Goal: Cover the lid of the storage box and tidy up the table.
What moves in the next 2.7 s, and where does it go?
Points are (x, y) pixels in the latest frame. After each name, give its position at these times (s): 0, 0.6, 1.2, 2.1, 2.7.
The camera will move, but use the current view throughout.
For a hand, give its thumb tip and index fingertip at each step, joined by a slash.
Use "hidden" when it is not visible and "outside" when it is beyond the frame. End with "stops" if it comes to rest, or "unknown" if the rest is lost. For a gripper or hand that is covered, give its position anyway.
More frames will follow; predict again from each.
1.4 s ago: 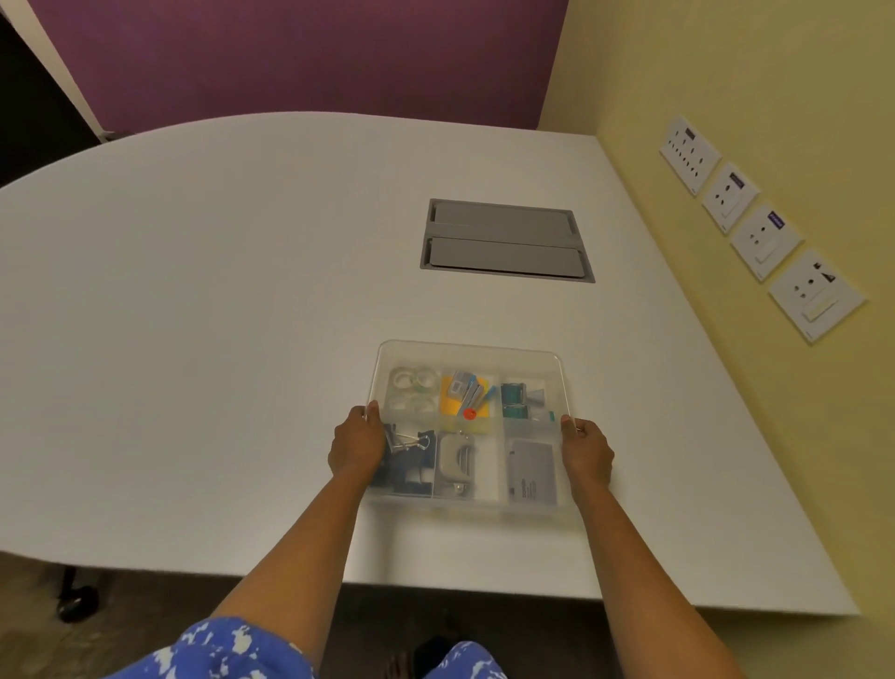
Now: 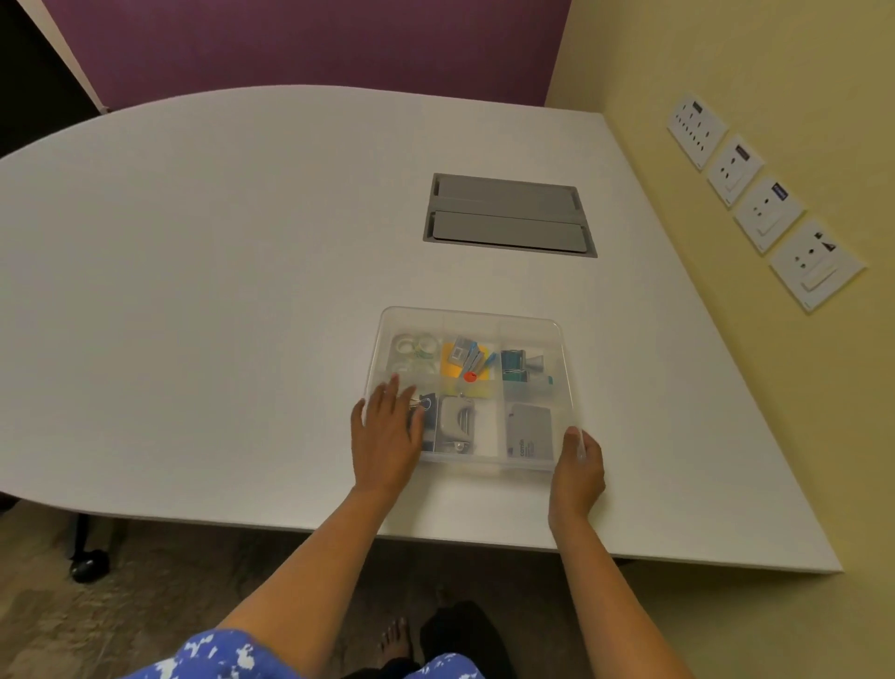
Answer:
left hand: (418, 412)/(412, 389) (452, 433)/(430, 390) (471, 437)/(443, 391) (453, 341)/(431, 313) (464, 323)/(446, 295)
right hand: (574, 435)/(573, 432) (571, 444)/(564, 442) (506, 440)/(579, 438) (486, 340)/(505, 312) (480, 324)/(489, 304)

